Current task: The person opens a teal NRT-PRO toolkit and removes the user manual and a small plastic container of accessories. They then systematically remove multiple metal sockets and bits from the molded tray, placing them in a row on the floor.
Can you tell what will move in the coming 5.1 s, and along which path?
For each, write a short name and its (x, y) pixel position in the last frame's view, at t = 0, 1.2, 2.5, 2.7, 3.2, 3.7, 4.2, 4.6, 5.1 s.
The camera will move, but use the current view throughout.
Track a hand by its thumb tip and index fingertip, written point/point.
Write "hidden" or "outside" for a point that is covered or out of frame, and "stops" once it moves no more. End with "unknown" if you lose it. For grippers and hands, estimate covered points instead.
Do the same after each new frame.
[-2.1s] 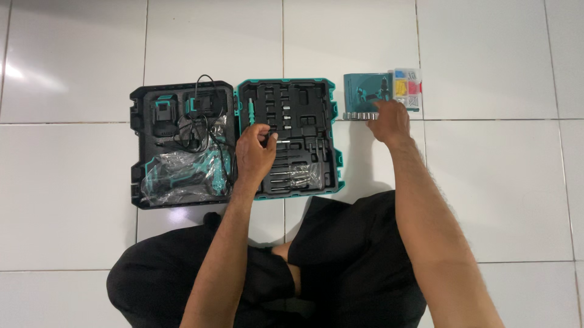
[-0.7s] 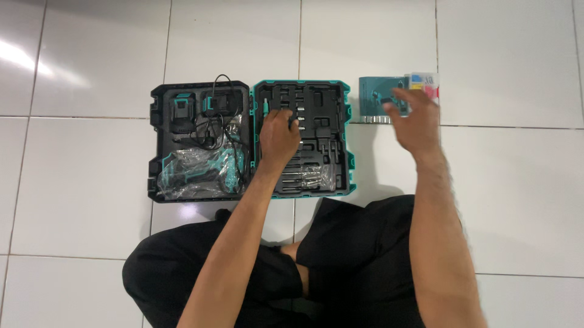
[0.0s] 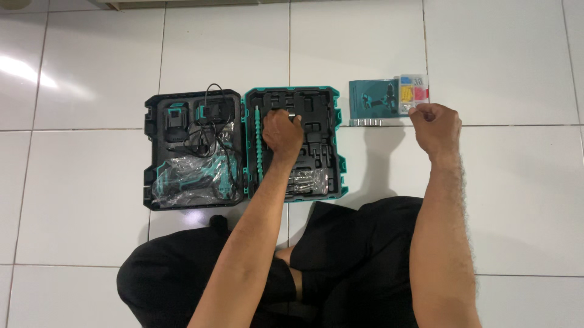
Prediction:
chrome socket: (291, 116) (291, 116) (310, 120) (315, 134) (398, 114) (385, 123) stops
left hand: (298, 118)/(289, 119) (296, 117)/(286, 116) (306, 117)/(306, 112) (311, 129)/(304, 112) (294, 149)/(283, 135) (285, 155)/(279, 145) (285, 155)/(279, 145) (286, 155)/(280, 145) (287, 141)/(280, 132)
right hand: (413, 110)/(419, 109) (393, 109)/(398, 104) (324, 124)/(320, 110) (317, 139)/(311, 124) (394, 116)/(395, 110) (390, 126)/(388, 120) (383, 128)/(385, 121) (385, 126)/(386, 120) (389, 121)/(396, 108)

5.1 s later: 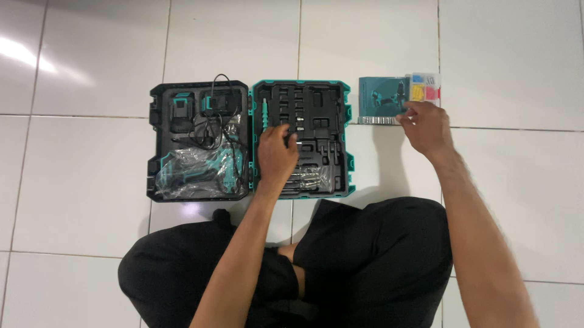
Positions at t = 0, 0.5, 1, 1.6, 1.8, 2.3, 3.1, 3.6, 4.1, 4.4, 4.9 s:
chrome socket: (300, 119) (301, 121) (300, 121) (330, 140) (341, 160) (372, 143) (397, 121) stops
left hand: (294, 136)/(287, 126) (307, 123)/(297, 123) (303, 120)/(298, 123) (329, 139)/(315, 126) (342, 161)/(328, 145) (328, 165)/(314, 151) (309, 169)/(300, 158) (300, 163)/(292, 156) (308, 133)/(294, 126) (304, 129)/(295, 132) (302, 129)/(294, 131)
right hand: (396, 119)/(404, 105) (355, 156)/(364, 146) (351, 151)/(361, 142) (353, 154)/(355, 137) (347, 163)/(343, 150) (374, 149)/(373, 140) (403, 124)/(400, 120) (402, 122)/(399, 119) (411, 116)/(417, 104) (364, 149)/(371, 139) (341, 160)/(348, 150)

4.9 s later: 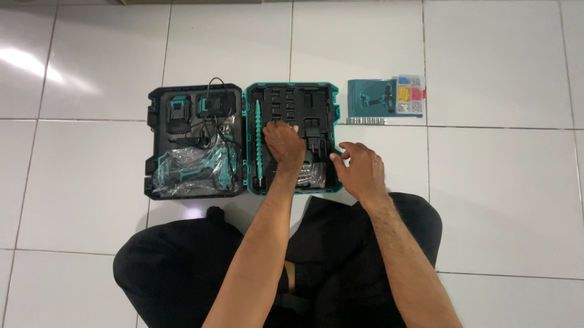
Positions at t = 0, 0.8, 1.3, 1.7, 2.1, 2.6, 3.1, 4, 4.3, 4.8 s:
chrome socket: (292, 128) (336, 159) (343, 155) (402, 120) (394, 120) (392, 120) (387, 120) stops
left hand: (296, 127)/(289, 129) (337, 159)/(332, 152) (328, 164)/(323, 157) (309, 166)/(303, 158) (300, 164)/(296, 158) (277, 154)/(273, 150) (271, 142)/(268, 135) (273, 145)/(276, 136) (276, 144)/(276, 135) (279, 142)/(279, 138)
right hand: (333, 156)/(341, 147) (338, 159)/(332, 148) (350, 156)/(348, 150) (404, 122)/(400, 117) (399, 122)/(395, 116) (398, 124)/(394, 115) (414, 115)/(416, 110) (291, 135)/(297, 139) (288, 132)/(294, 134) (289, 141)/(289, 140)

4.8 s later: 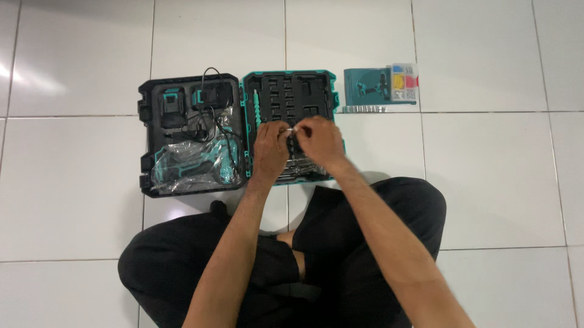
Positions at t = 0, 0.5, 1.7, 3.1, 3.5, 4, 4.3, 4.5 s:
chrome socket adapter: (292, 130) (336, 128) (397, 108) stops
long dark bit: (296, 136) (296, 136) (296, 136) (296, 136) (296, 136) (296, 136) (296, 136) (311, 142)
left hand: (288, 132)/(288, 128) (306, 143)/(304, 129) (282, 142)/(278, 134) (286, 143)/(284, 135) (286, 140)/(285, 134) (288, 141)/(285, 133) (290, 141)/(288, 135) (297, 140)/(296, 137)
right hand: (298, 130)/(298, 129) (344, 132)/(343, 130) (398, 111)/(398, 111) (308, 137)/(309, 135) (305, 136)/(307, 138) (305, 135)/(307, 137) (309, 138)/(310, 139) (319, 146)/(319, 146)

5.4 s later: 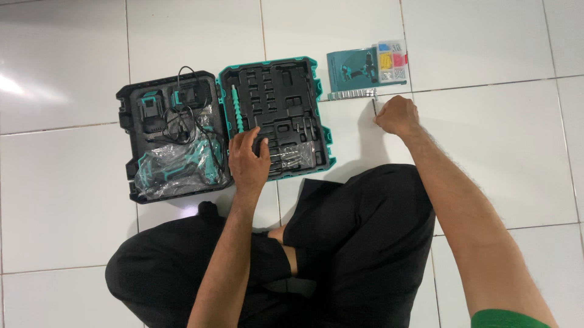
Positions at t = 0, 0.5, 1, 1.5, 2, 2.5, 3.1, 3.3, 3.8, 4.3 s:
long dark bit: (267, 142) (267, 142) (267, 142) (267, 142) (270, 143) (282, 138) (323, 140) (353, 120) (375, 109) (377, 110)
left hand: (266, 141)/(257, 130) (265, 140)/(256, 129) (262, 137)/(258, 129) (272, 147)/(270, 138) (271, 146)/(268, 136) (275, 133)/(277, 128) (320, 129)/(319, 120) (331, 131)/(317, 112) (321, 143)/(313, 130) (310, 143)/(303, 133)
right hand: (375, 121)/(381, 121) (374, 121)/(381, 123) (344, 123)/(351, 118) (287, 139)/(290, 140) (282, 136)/(286, 138) (296, 139)/(297, 138) (331, 149)/(329, 149) (358, 134)/(358, 131) (374, 117)/(379, 118) (374, 118)/(387, 118)

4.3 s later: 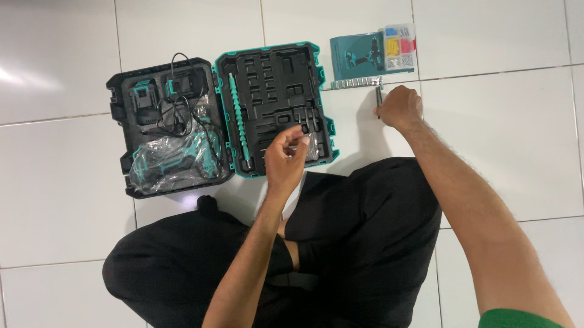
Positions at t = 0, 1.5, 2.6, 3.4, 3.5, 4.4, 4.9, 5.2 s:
long dark bit: (270, 144) (270, 144) (288, 141) (367, 107) (367, 107) (375, 101) (377, 108) (377, 108)
left hand: (307, 139)/(300, 128) (270, 147)/(259, 135) (279, 141)/(276, 135) (365, 94)/(363, 90) (367, 94)/(364, 90) (373, 90)/(375, 91) (314, 133)/(316, 128) (288, 149)/(288, 143)
right hand: (374, 111)/(387, 112) (294, 135)/(296, 135) (303, 157)/(307, 155) (396, 103)/(396, 104) (391, 100)/(389, 101) (384, 97)/(381, 97) (377, 105)/(381, 102) (322, 135)/(322, 130)

